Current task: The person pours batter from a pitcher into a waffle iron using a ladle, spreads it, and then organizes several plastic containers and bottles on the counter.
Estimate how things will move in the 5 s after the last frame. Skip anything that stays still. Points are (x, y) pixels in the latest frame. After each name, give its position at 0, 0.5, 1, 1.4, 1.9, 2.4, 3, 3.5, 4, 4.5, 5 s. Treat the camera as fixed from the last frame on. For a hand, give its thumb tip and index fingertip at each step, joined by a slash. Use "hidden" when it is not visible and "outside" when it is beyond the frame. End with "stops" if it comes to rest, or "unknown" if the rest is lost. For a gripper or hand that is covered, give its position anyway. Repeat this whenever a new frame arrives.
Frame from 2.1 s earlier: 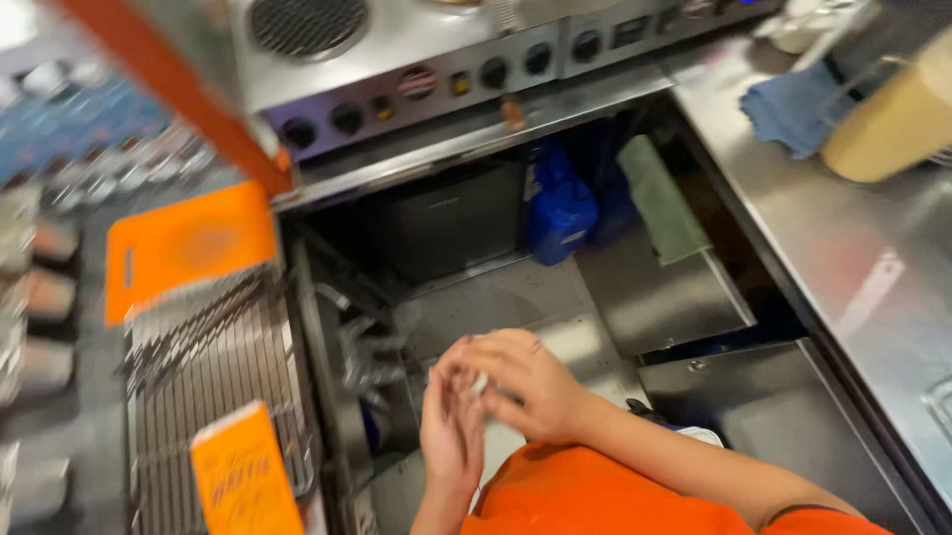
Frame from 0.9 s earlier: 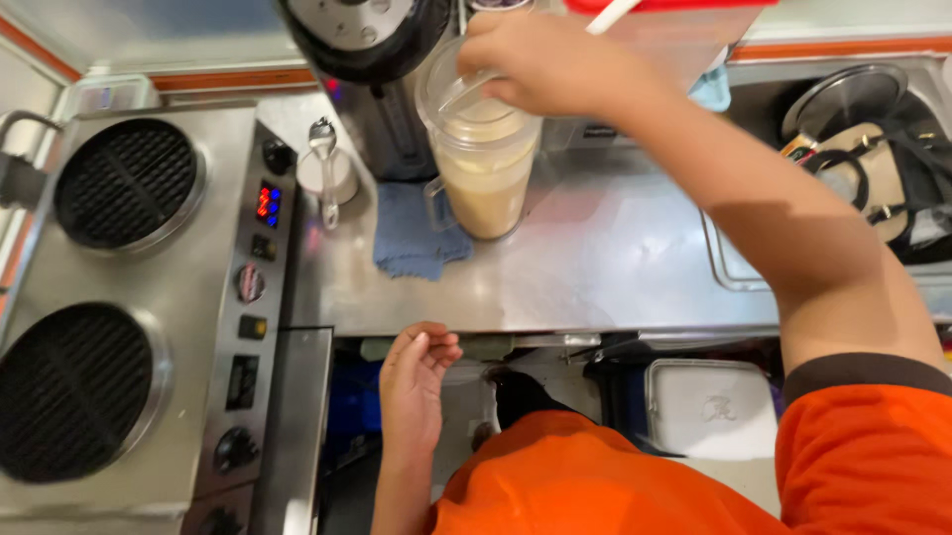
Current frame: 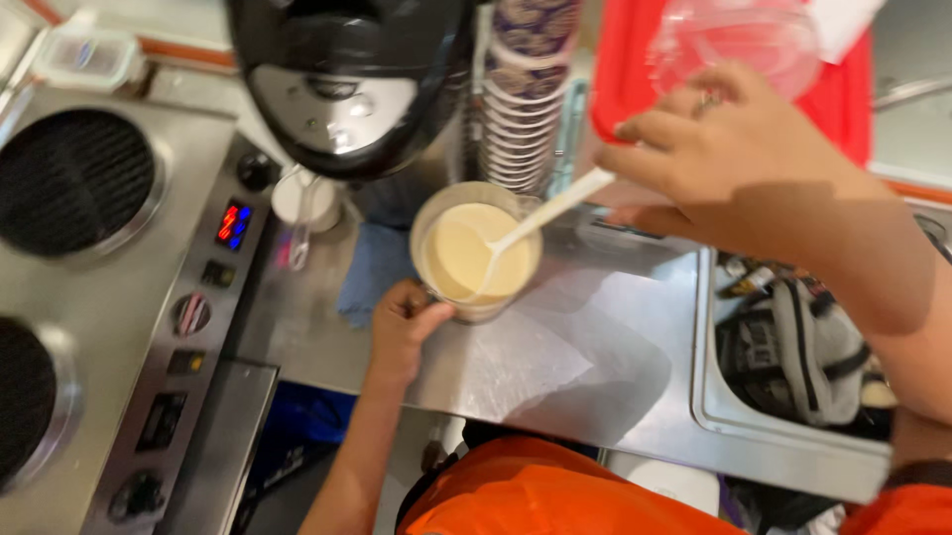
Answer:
clear plastic batter pitcher: (476, 253) (429, 351) (268, 530) outside outside outside outside outside outside outside outside
white plastic ladle: (538, 218) (429, 341) outside outside outside outside outside outside outside outside outside
left hand: (448, 309)/(418, 316) (408, 431)/(364, 450) outside outside outside outside outside outside outside outside outside
right hand: (629, 208)/(614, 144) (592, 292)/(537, 270) (308, 455)/(267, 453) outside outside outside outside outside outside outside outside

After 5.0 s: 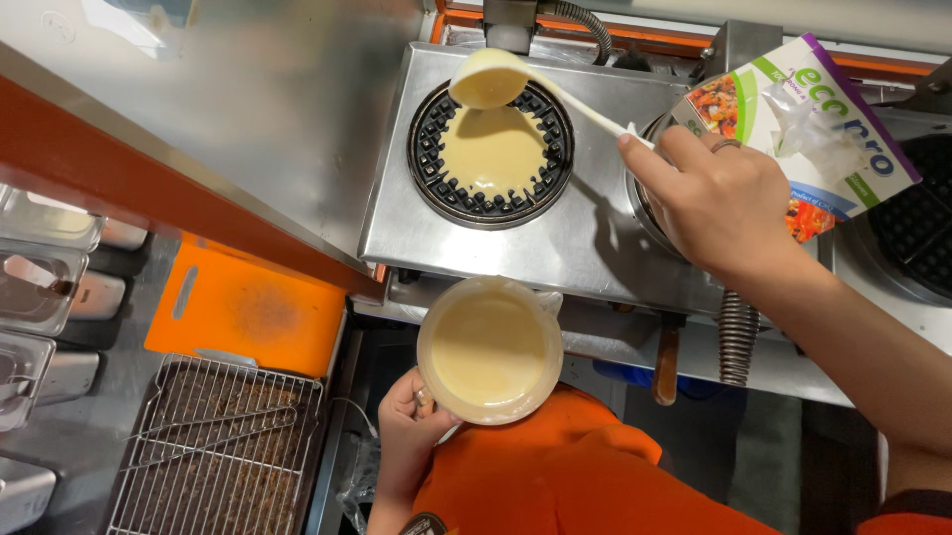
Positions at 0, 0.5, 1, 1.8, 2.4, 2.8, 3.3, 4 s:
clear plastic batter pitcher: (489, 351) (498, 347) (508, 351) stops
white plastic ladle: (562, 95) (588, 105) (573, 188) (558, 118) (539, 180) (595, 91) (628, 179) (572, 94)
left hand: (462, 405)/(455, 384) (473, 406)/(453, 402) (482, 411)/(456, 414) (479, 410)/(448, 415) (480, 408)/(453, 412) (480, 411)/(464, 402) (486, 411)/(457, 414) (481, 409)/(445, 418)
right hand: (652, 169)/(627, 152) (674, 159)/(664, 151) (647, 213)/(647, 196) (627, 148)/(625, 141) (624, 215)/(618, 200) (669, 125)/(666, 117) (719, 220)/(713, 198) (630, 129)/(628, 124)

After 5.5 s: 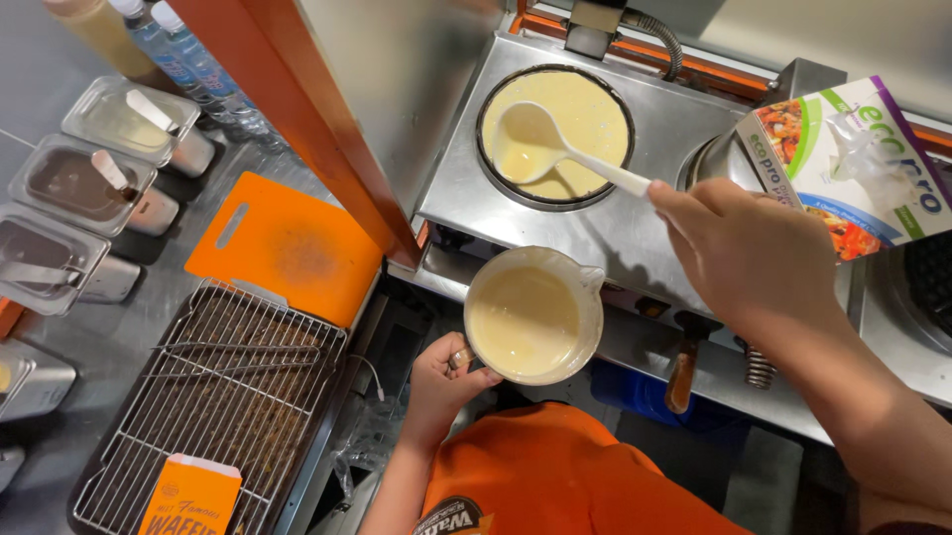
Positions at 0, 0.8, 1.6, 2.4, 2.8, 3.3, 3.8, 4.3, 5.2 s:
white plastic ladle: (592, 163) (649, 183) (701, 167) (677, 153) (595, 115) (593, 96) (604, 58) (626, 45) (714, 82)
left hand: (498, 371)/(455, 376) (501, 373)/(462, 377) (508, 375)/(476, 377) (506, 375)/(474, 376) (504, 373)/(469, 376) (503, 376)/(468, 378) (501, 378)/(466, 380) (503, 377)/(473, 380) (499, 375)/(485, 372)
right hand: (669, 218)/(656, 193) (729, 246)/(716, 216) (795, 241)/(785, 225) (773, 225)/(768, 212) (684, 184)/(669, 163) (677, 169)/(664, 142) (669, 115)/(661, 107) (693, 98)/(684, 93) (775, 136)/(770, 137)

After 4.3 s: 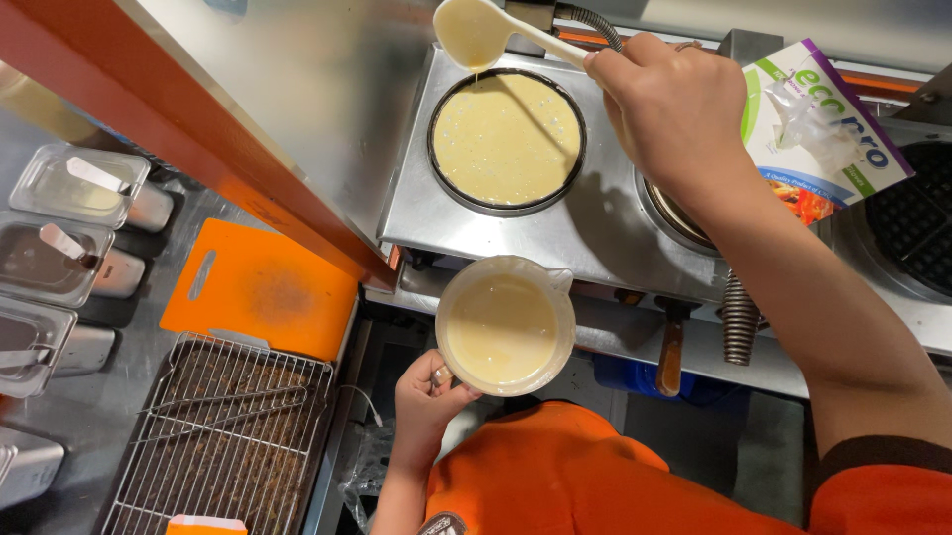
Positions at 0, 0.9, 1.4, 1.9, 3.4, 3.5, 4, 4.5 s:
white plastic ladle: (535, 36) (614, 59) (614, 57) (611, 64) (623, 107) (624, 109) (616, 106) (613, 86)
right hand: (613, 79)/(602, 75) (695, 109)/(690, 110) (702, 105)/(688, 106) (698, 116)/(688, 112) (717, 178)/(708, 159) (720, 183)/(708, 164) (712, 182)/(702, 164) (703, 157)/(704, 145)

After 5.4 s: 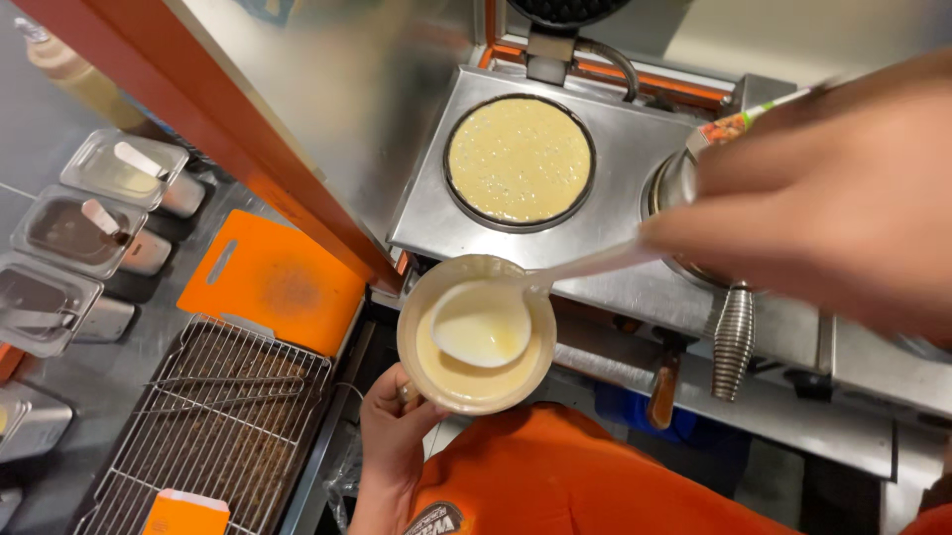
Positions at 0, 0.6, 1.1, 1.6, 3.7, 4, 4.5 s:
clear plastic batter pitcher: (476, 337) (423, 420) (327, 469) outside outside outside outside
white plastic ladle: (558, 273) outside stops
round waffle iron lid with coil handle: (565, 9) (528, 76) (509, 111) (491, 183) stops
left hand: (448, 402)/(414, 408) (413, 482)/(386, 439) (331, 529)/(310, 484) outside/(263, 519) outside outside outside

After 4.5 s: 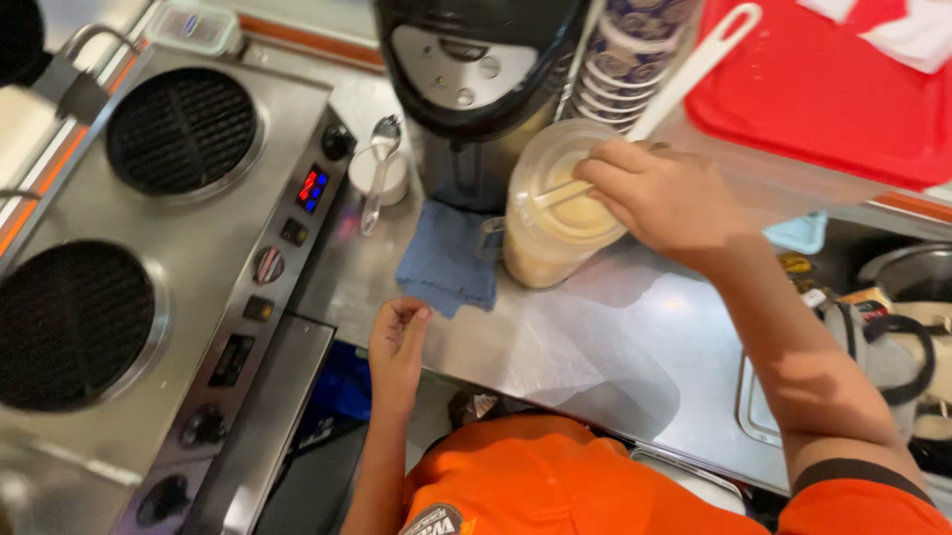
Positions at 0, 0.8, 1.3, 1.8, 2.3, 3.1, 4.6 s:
clear plastic pitcher lid: (576, 184) (593, 213) (593, 213) (593, 213) hidden hidden hidden
left hand: (425, 311)/(424, 308) (364, 234)/(337, 189) (396, 377)/(390, 392) outside outside outside outside
right hand: (603, 195)/(588, 175) (645, 312)/(637, 273) (530, 363)/(517, 353) (498, 395)/(487, 397) (502, 414)/(495, 412) outside outside

